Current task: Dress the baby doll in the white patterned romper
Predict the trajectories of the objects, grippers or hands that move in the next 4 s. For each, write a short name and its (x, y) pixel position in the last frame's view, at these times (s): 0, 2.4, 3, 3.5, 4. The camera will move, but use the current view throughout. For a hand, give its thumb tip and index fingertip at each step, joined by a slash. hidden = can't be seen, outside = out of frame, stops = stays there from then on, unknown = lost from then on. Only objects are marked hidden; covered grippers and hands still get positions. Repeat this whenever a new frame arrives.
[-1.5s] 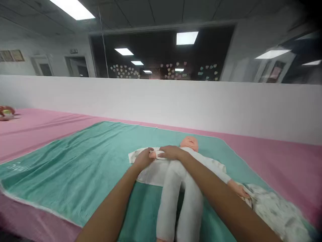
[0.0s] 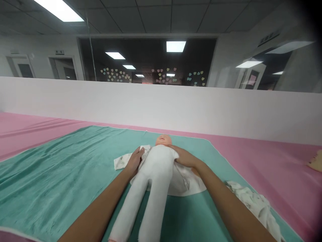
baby doll: (158, 168) (159, 174) (154, 182) (152, 177) (158, 171)
white patterned baby top: (179, 178) (176, 174) (176, 173) (175, 166) (176, 165)
left hand: (146, 148)/(149, 150) (190, 160)/(190, 157) (179, 153)/(180, 152) (181, 156)/(181, 155) (177, 148)/(178, 147)
right hand: (174, 160)/(166, 147) (175, 166)/(173, 159) (194, 158)/(197, 161) (207, 150)/(208, 154) (195, 167)/(189, 158)

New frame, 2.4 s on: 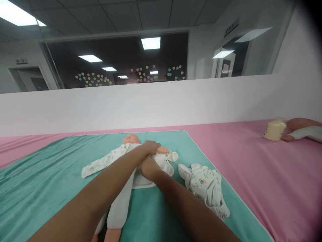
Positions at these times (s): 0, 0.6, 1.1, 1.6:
baby doll: (126, 171) (122, 180) (121, 176) (123, 169)
white patterned baby top: (143, 168) (144, 167) (143, 161) (137, 160)
left hand: (158, 152)/(158, 150) (147, 148)/(149, 147) (150, 150)/(151, 149) (142, 144)/(143, 143)
right hand: (141, 161)/(140, 155) (161, 149)/(164, 152) (171, 140)/(172, 144) (148, 158)/(145, 151)

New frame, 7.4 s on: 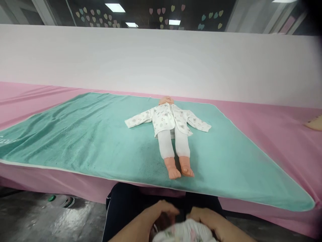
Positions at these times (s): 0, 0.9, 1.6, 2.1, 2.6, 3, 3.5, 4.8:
baby doll: (171, 133) (171, 133) (171, 133) (175, 129) (176, 127) (172, 127) stops
white patterned baby pants: (184, 233) (176, 189) (182, 181) (185, 175) (197, 180) (194, 176) (196, 173) (188, 157)
right hand: outside/(191, 231) (197, 163)/(196, 169) (204, 157)/(201, 156) (204, 152)/(197, 144) (211, 149)/(205, 146) (203, 140)/(200, 139) (201, 141)/(200, 139) (195, 139)/(199, 142)

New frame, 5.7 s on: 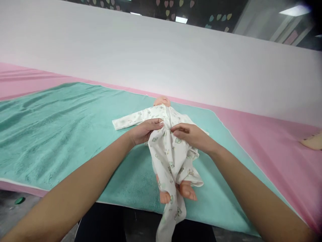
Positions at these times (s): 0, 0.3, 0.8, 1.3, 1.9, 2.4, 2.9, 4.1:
white patterned baby pants: (172, 165) (172, 167) (170, 169) (171, 171) (172, 163) (179, 157) (175, 152) (172, 154)
left hand: (165, 125)/(164, 129) (171, 137)/(165, 139) (168, 119)/(173, 128) (172, 129)/(176, 132) (173, 133)/(177, 130) (174, 137)/(176, 137) (175, 138)/(178, 139) (169, 134)/(166, 130)
right hand: (176, 134)/(172, 135) (173, 133)/(170, 131) (174, 148)/(164, 142) (178, 138)/(166, 138) (183, 143)/(169, 140) (184, 130)/(168, 137) (183, 135)/(171, 137) (181, 151)/(174, 147)

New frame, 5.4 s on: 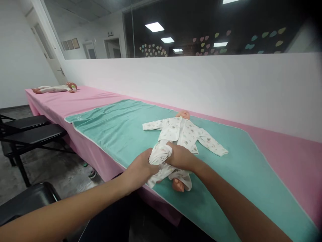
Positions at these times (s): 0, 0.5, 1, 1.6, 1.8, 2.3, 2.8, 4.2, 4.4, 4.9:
baby doll: (175, 141) (177, 144) (178, 144) (175, 141) (175, 141) (175, 141) (175, 141) (173, 136) (173, 134) (172, 131)
white patterned baby top: (180, 132) (180, 132) (180, 132) (180, 132) (180, 132) (177, 126) (178, 131) (178, 127) stops
white patterned baby pants: (165, 167) (162, 179) (162, 177) (165, 164) (165, 165) (168, 165) (168, 165) (169, 161) (172, 158) (169, 160)
left hand: (161, 167)/(164, 156) (164, 182)/(164, 166) (166, 175)/(158, 170) (149, 157)/(152, 147) (153, 145)/(158, 138) (175, 127)/(174, 126) (147, 121)/(146, 117) (175, 133)/(178, 130) (175, 132)/(177, 131) (170, 137)/(167, 139)
right hand: (165, 159)/(167, 152) (169, 171)/(171, 160) (169, 172)/(171, 166) (174, 162)/(168, 151) (177, 141)/(172, 144) (183, 135)/(186, 131) (212, 136)/(211, 140) (176, 131)/(176, 135) (176, 126)/(178, 132) (177, 134)/(181, 135)

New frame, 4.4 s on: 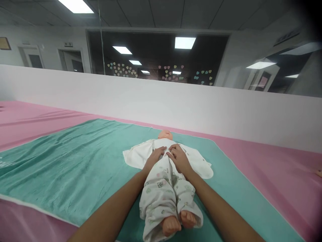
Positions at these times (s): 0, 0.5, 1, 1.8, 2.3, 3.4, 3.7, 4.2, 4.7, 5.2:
white patterned baby pants: (168, 191) (167, 196) (163, 189) (167, 193) (167, 194) (169, 183) (169, 178) (168, 179) (171, 178) (173, 180)
left hand: (166, 159)/(168, 157) (168, 169)/(164, 173) (157, 153)/(155, 155) (160, 159)/(159, 162) (158, 162)/(159, 164) (159, 144)/(158, 147) (156, 142)/(156, 144) (154, 156)/(154, 158) (162, 153)/(164, 152) (162, 159)/(165, 157)
right hand: (168, 153)/(171, 159) (169, 160)/(173, 161) (172, 162)/(171, 149) (180, 156)/(178, 149) (180, 157)/(177, 149) (176, 147)/(171, 146) (171, 140)/(170, 140) (179, 155)/(180, 158) (181, 152)/(177, 153) (181, 154)/(177, 151)

